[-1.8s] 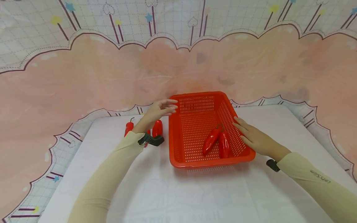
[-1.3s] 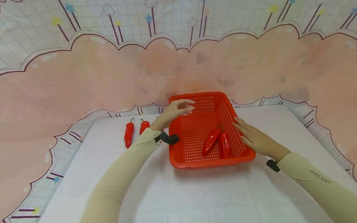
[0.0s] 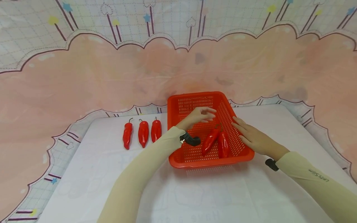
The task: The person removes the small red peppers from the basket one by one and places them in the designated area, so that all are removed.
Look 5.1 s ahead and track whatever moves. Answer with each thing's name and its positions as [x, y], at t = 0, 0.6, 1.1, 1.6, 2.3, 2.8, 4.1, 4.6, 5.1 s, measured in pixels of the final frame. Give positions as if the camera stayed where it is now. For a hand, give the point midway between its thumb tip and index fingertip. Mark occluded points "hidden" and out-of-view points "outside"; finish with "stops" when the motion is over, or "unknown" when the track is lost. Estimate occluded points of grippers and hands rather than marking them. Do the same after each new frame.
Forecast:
red pepper: [210, 141] [210, 141] [210, 141] [210, 141] [212, 142] [214, 144] [217, 146] [218, 149] [217, 149]
left hand: [211, 114] [212, 124] [208, 127] [206, 131] [207, 130] [209, 136] [212, 145] stops

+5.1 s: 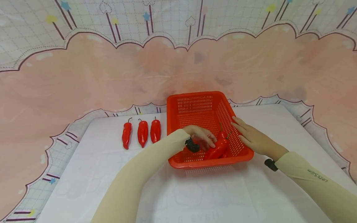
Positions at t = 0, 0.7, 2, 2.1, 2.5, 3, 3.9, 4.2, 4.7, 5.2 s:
red pepper: [217, 149] [217, 150] [215, 146] [215, 145] [216, 138] [217, 129] [202, 112] [194, 114] [178, 117] [160, 119]
left hand: [212, 146] [213, 147] [212, 142] [212, 141] [212, 133] [212, 123] [195, 109] [187, 111] [171, 114] [153, 115]

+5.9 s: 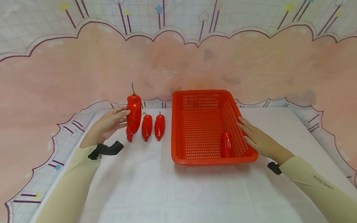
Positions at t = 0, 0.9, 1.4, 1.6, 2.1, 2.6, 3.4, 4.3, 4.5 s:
red pepper: [134, 114] [112, 119] [113, 122] [113, 123] [115, 126] [117, 127] [119, 129] stops
left hand: [127, 108] [107, 114] [107, 117] [108, 118] [108, 122] [109, 124] [110, 126] stops

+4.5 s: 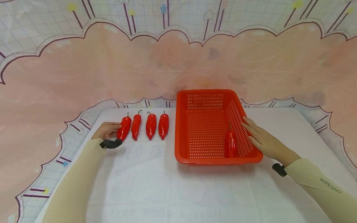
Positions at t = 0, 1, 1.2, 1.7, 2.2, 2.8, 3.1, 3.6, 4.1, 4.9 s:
left hand: [117, 125] [111, 120] [110, 118] [109, 111] [122, 104] [147, 98] [163, 96] [196, 95] [216, 106] [220, 126]

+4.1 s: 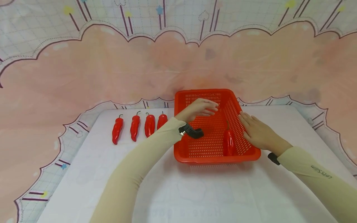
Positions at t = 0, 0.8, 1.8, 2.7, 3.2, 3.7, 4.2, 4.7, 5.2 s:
left hand: [213, 106] [218, 125] [220, 138] [223, 141] [223, 142] [223, 142] [223, 142] [221, 140] [218, 139]

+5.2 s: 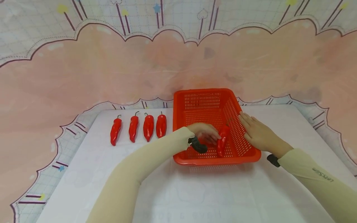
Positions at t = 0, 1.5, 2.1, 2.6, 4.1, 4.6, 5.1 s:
red pepper: [223, 140] [211, 122] [207, 122] [199, 118] [140, 109] [123, 107] [114, 110]
left hand: [217, 139] [204, 121] [201, 120] [192, 117] [133, 109] [116, 107] [107, 110]

